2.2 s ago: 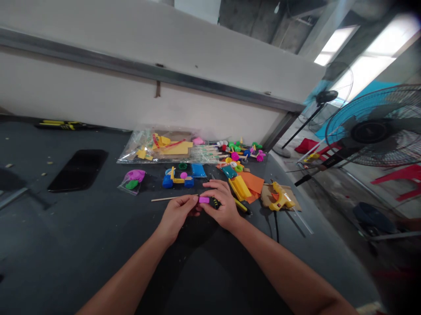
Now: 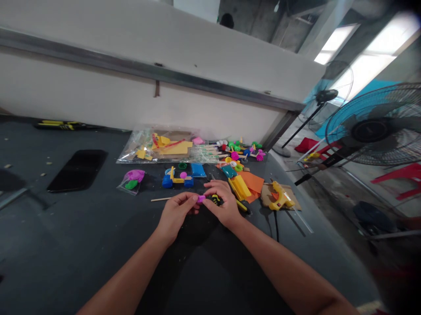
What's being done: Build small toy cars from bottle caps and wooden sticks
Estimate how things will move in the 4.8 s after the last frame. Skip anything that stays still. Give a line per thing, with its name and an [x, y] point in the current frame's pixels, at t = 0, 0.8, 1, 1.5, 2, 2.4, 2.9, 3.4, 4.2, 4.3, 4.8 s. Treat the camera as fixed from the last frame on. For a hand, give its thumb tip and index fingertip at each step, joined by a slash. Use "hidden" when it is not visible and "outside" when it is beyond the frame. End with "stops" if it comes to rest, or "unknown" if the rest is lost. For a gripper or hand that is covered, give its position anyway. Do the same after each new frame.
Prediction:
small piece of pink clay: [201, 199] [208, 192] [209, 191] [209, 190] [210, 190] [209, 190] [209, 191] [208, 191] [201, 201] stops
left hand: [199, 197]/[201, 200] [198, 198]/[204, 190] [200, 201]/[204, 188] [201, 202]/[206, 188] [201, 202]/[206, 187] [200, 202]/[205, 186] [202, 204]/[205, 187] [201, 202]/[205, 190] [204, 201]/[206, 200] stops
right hand: [204, 200]/[205, 196] [208, 195]/[207, 191] [209, 194]/[207, 190] [208, 194]/[208, 189] [209, 193]/[208, 189] [209, 193]/[208, 189] [209, 193]/[209, 189] [208, 194]/[208, 189] [204, 199]/[201, 197] stops

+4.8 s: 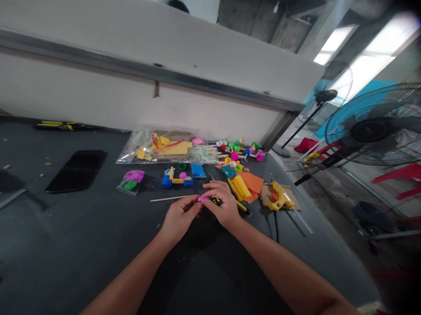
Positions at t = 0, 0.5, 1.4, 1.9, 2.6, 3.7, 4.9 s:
right hand: [203, 199]/[202, 198] [201, 204]/[200, 196] [199, 208]/[198, 199] [201, 205]/[199, 198] [202, 204]/[200, 196] [207, 202]/[200, 192] [208, 202]/[200, 199]

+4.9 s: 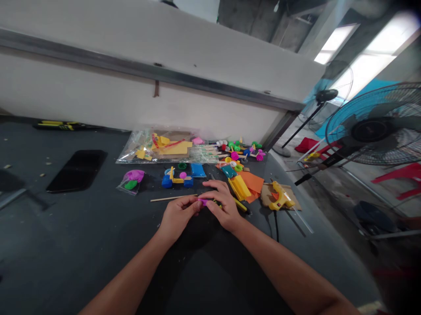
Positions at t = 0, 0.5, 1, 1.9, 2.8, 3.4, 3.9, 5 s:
left hand: [204, 202]/[204, 203] [201, 199]/[202, 200] [200, 198]/[202, 203] [201, 199]/[202, 202] [200, 198]/[203, 202] [201, 198]/[203, 203] [199, 197]/[202, 204] [197, 196]/[199, 204]

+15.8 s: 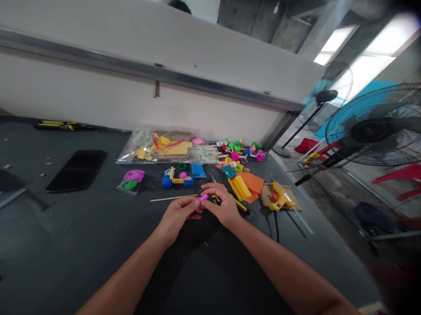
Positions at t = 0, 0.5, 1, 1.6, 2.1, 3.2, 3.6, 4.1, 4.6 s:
left hand: [201, 200]/[205, 202] [200, 199]/[203, 204] [199, 199]/[203, 204] [200, 199]/[201, 205] [200, 199]/[203, 204] [198, 198]/[200, 199] [200, 199]/[201, 199] [198, 196]/[201, 199] [198, 198]/[200, 195]

